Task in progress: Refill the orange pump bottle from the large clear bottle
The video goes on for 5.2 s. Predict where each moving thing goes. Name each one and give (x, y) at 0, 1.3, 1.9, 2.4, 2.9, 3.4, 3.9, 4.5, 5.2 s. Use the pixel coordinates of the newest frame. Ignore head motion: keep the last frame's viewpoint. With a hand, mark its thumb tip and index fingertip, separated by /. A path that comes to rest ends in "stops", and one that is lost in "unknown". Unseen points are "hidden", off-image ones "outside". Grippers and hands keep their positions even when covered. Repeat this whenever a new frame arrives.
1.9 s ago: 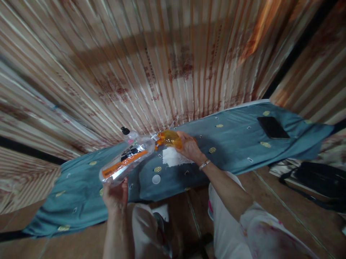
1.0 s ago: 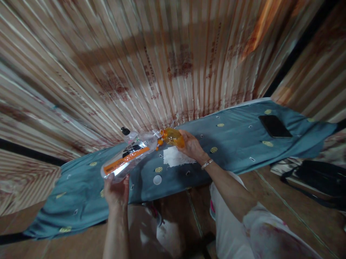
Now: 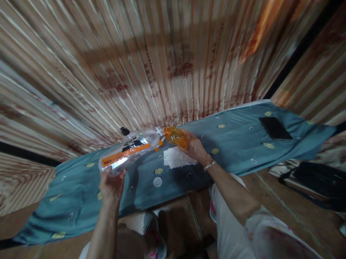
left hand: (112, 164)/(108, 153) (112, 163)/(108, 154) (111, 165)/(109, 159) stops

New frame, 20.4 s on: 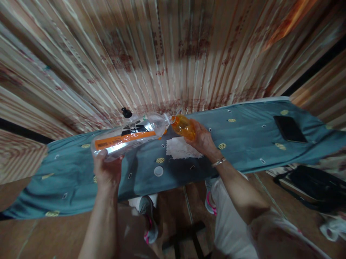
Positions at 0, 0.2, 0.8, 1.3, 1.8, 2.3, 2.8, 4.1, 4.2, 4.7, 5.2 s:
left hand: (108, 146)/(110, 143) (109, 145)/(108, 138) (109, 143)/(100, 129) (107, 146)/(93, 130) (106, 148)/(101, 135) (107, 146)/(97, 131) (107, 147)/(101, 134) (107, 146)/(98, 133) (106, 146)/(97, 133) stops

